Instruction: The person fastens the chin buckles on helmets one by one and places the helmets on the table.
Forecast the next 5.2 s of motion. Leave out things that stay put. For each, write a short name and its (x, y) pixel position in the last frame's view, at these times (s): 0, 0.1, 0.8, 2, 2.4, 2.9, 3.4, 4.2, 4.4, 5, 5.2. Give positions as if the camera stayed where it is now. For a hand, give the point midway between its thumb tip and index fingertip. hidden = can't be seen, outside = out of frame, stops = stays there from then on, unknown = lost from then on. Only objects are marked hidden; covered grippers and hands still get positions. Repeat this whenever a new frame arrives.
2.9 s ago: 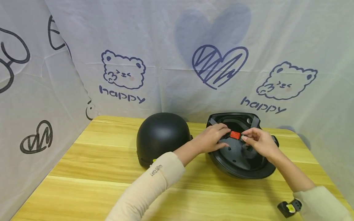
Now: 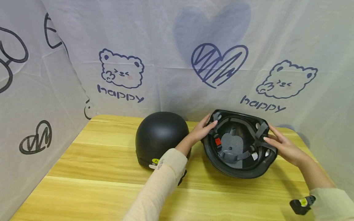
black helmet with yellow sticker: (239, 144) (239, 144) (239, 146) (240, 145) (241, 145) (241, 146) (240, 147) (240, 142) (239, 141) (241, 135) (242, 133)
left hand: (210, 117) (211, 117) (212, 120) (215, 122) (217, 123) (208, 118) (208, 124) (209, 120) (210, 119) (212, 115) (212, 116)
right hand: (261, 129) (261, 130) (261, 131) (263, 120) (261, 121) (258, 130) (258, 129) (263, 125) (264, 125) unknown

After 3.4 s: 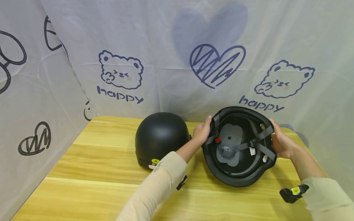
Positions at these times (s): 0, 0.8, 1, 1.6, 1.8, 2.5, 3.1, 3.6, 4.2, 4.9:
black helmet with yellow sticker: (239, 146) (239, 142) (238, 140) (239, 134) (241, 132) (242, 128) (239, 140) (236, 149) (233, 152) (233, 152)
left hand: (207, 124) (208, 120) (209, 119) (210, 115) (211, 116) (214, 121) (212, 135) (209, 147) (208, 151) (209, 152)

